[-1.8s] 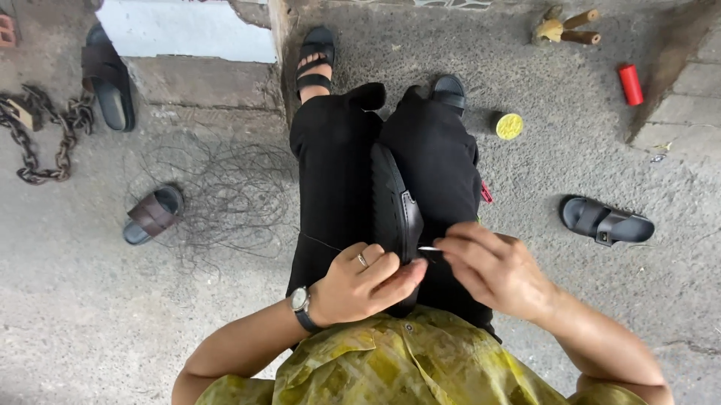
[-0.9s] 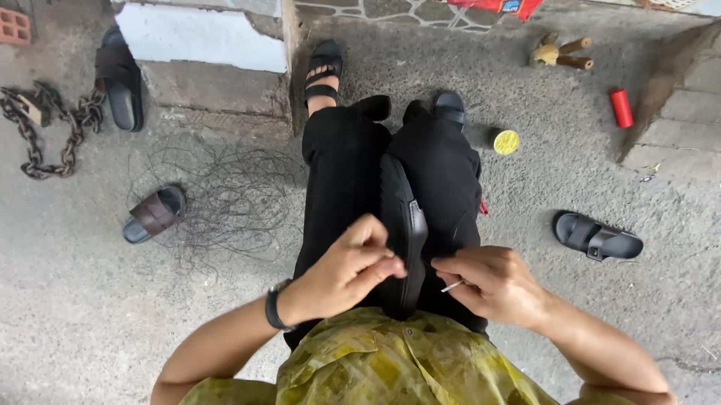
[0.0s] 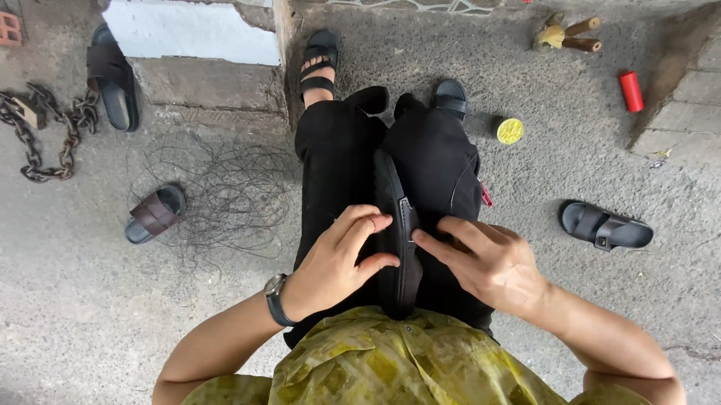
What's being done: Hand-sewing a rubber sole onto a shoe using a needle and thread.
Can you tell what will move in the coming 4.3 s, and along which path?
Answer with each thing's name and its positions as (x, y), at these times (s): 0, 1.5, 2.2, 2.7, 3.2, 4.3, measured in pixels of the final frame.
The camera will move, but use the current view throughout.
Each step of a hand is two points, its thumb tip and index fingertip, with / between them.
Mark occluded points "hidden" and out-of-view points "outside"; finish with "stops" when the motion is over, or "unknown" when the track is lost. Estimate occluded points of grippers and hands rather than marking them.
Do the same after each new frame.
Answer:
black rubber-soled sandal: (399, 231) (398, 233) (396, 223) (386, 214) (395, 219) (411, 223)
sewing awl needle: (412, 240) (414, 241) (412, 238) (413, 239) (421, 243) (470, 277)
thin black sewing thread: hidden hidden hidden (292, 253) (308, 246) hidden
left hand: (399, 257)/(389, 217) (400, 262)/(389, 212) (389, 276)/(378, 275) (367, 288)/(375, 287) (401, 263)/(390, 247) (392, 241)/(398, 268)
right hand: (454, 246)/(417, 238) (456, 243)/(418, 234) (431, 258)/(428, 239) (428, 257)/(426, 236) (449, 252)/(424, 238) (444, 266)/(436, 255)

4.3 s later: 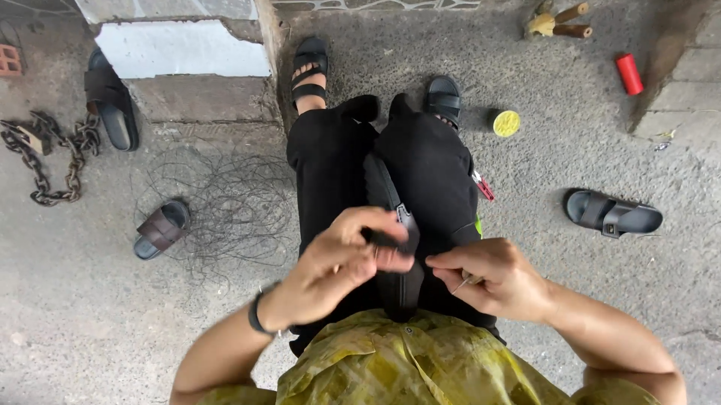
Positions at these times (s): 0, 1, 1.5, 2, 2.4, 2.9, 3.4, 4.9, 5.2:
black rubber-soled sandal: (397, 234) (394, 235) (383, 232) (392, 211) (397, 210) (395, 209) (392, 197) (379, 197) (385, 205)
sewing awl needle: (463, 282) (407, 237) (399, 242) (429, 265) (427, 260) (425, 255) (481, 258) (398, 216) (396, 216)
left hand: (377, 254)/(387, 279) (401, 255)/(384, 219) (383, 263)/(379, 257) (403, 242)/(418, 244) (413, 252)/(408, 252) (405, 254)/(406, 253) (379, 224)/(395, 241) (376, 243)/(358, 251) (394, 244)/(380, 215)
right hand: (437, 273)/(428, 262) (441, 249)/(410, 234) (418, 253)/(409, 235) (470, 258)/(434, 245) (550, 227)/(530, 214) (460, 254)/(448, 246) (450, 254)/(437, 243) (423, 224)/(410, 212) (430, 226)/(402, 210)

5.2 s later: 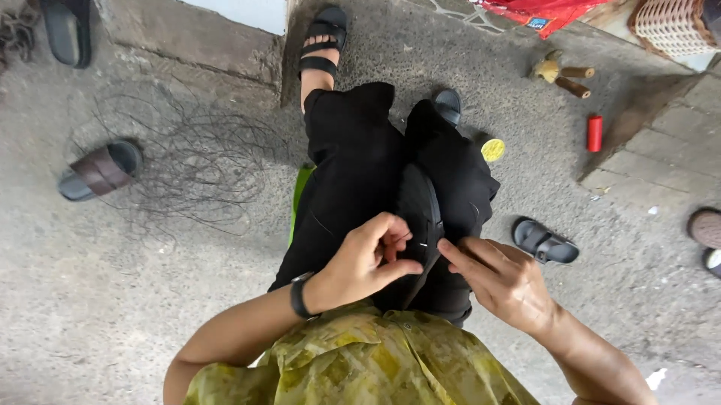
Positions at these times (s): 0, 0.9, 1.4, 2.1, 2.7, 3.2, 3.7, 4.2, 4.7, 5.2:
sewing awl needle: (429, 245) (436, 252) (456, 297) (465, 256) (466, 265) (491, 269) (513, 286) (488, 282) (496, 273) (491, 290)
thin black sewing thread: (323, 225) (320, 229) (355, 242) (368, 239) (418, 237) (366, 232) (371, 238) (452, 266) (457, 265) (455, 279)
left hand: (419, 269)/(408, 237) (415, 267)/(412, 242) (443, 274)/(441, 276) (451, 267)/(440, 275) (431, 274)/(431, 240) (463, 275)/(454, 276) (460, 288)/(448, 289) (457, 280)/(451, 276) (457, 269)/(451, 267) (455, 286)/(445, 284)
right hand: (459, 261)/(439, 243) (459, 261)/(439, 246) (473, 293)/(460, 281) (485, 262)/(478, 258) (491, 275)/(476, 259) (468, 279)/(469, 252) (481, 277)/(486, 254) (456, 267)/(456, 260) (460, 268)/(463, 262) (460, 285)/(457, 277)

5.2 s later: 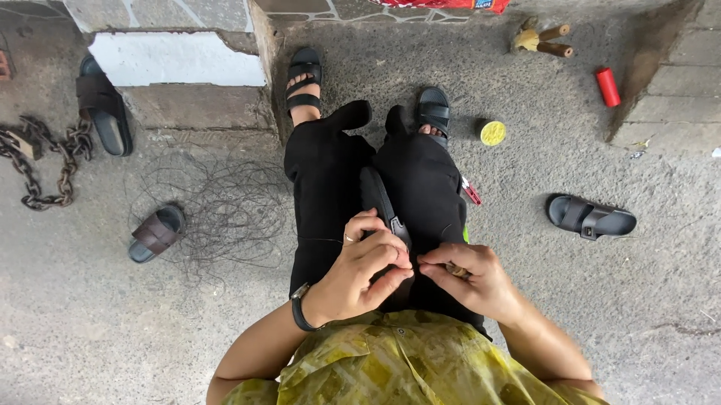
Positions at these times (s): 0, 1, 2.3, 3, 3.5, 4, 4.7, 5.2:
black rubber-soled sandal: (389, 223) (390, 237) (387, 233) (385, 230) (382, 228) (382, 229) (373, 224) (374, 214)
sewing awl needle: (456, 269) (441, 267) (420, 279) (438, 227) (397, 231) (396, 232) (393, 237) (416, 269)
thin black sewing thread: (415, 263) (412, 263) (369, 240) (339, 216) (318, 201) (311, 195) (307, 212) (305, 224)
left hand: (410, 270)/(403, 269) (370, 248)/(371, 231) (357, 246)/(377, 257) (326, 166)/(319, 150) (394, 253)/(375, 208) (392, 251)/(378, 208) (353, 253)/(353, 252) (393, 247)/(404, 240)
right hand: (426, 269)/(420, 262) (424, 265)/(410, 256) (434, 259)/(418, 256) (461, 235)/(446, 216) (436, 233)/(400, 226) (446, 233)/(397, 225) (406, 250)/(405, 228) (455, 266)/(421, 253)

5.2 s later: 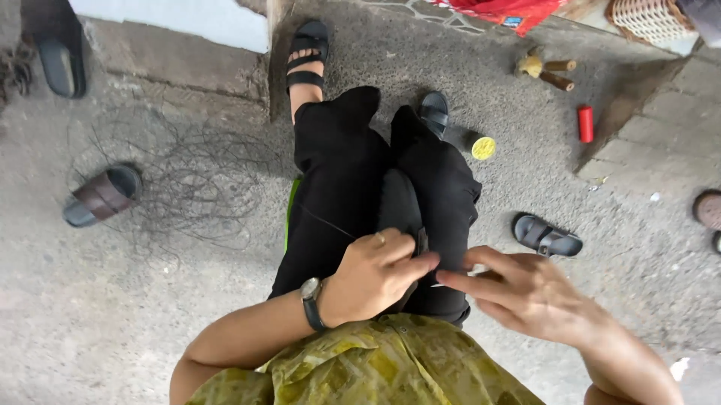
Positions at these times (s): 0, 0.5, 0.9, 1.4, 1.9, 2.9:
black rubber-soled sandal: (401, 223) (407, 234) (406, 234) (415, 238) (409, 234) (405, 233)
sewing awl needle: (439, 285) (461, 277) (466, 277) (472, 276) (435, 239) (413, 236)
thin black sewing thread: (329, 224) (335, 231) (341, 236) (441, 265) (383, 208) hidden
left hand: (420, 260)/(437, 256) (424, 273)/(414, 279) (421, 275)/(414, 280) (423, 250)/(431, 266) (376, 166)/(376, 151) (415, 257)/(392, 236)
right hand: (477, 286)/(450, 270) (494, 277)/(476, 279) (503, 287)/(486, 281) (451, 269)/(440, 270) (471, 239)/(437, 229) (441, 243)/(425, 234)

